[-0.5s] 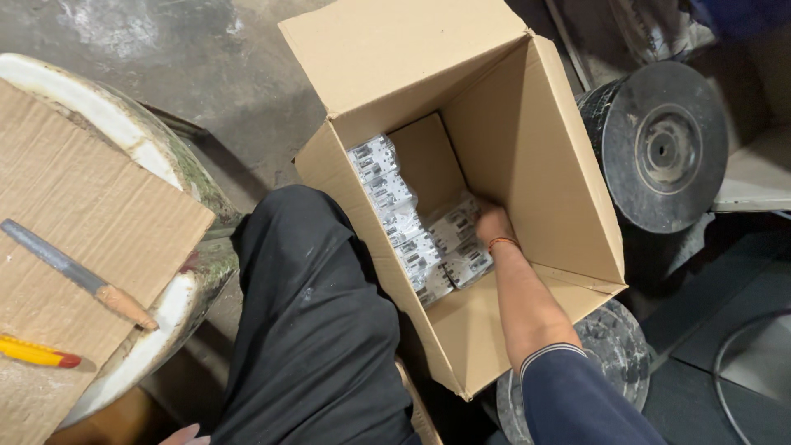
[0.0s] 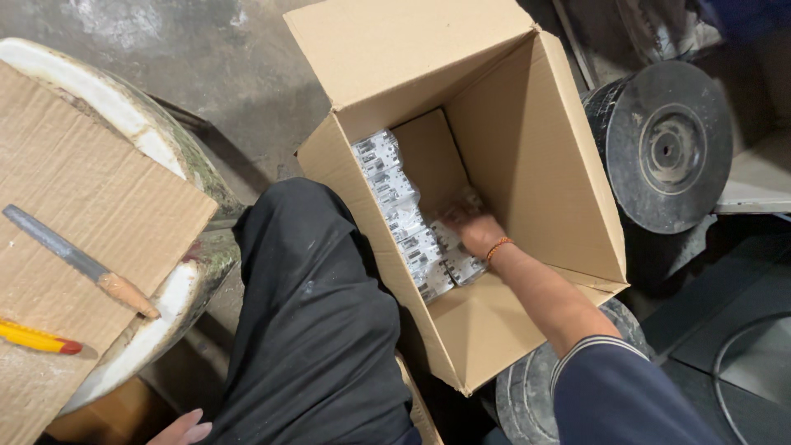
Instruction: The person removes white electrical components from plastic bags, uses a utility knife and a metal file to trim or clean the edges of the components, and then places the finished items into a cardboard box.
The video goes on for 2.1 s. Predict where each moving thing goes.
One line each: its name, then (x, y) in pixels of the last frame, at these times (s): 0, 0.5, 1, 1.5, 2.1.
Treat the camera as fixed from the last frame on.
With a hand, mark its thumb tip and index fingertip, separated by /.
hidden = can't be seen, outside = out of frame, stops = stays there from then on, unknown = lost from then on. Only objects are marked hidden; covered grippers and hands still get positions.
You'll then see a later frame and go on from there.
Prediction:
right hand: (464, 247)/(437, 215) (474, 265)/(440, 216) (471, 269)/(452, 219) (463, 262)/(470, 258) (475, 269)/(491, 254)

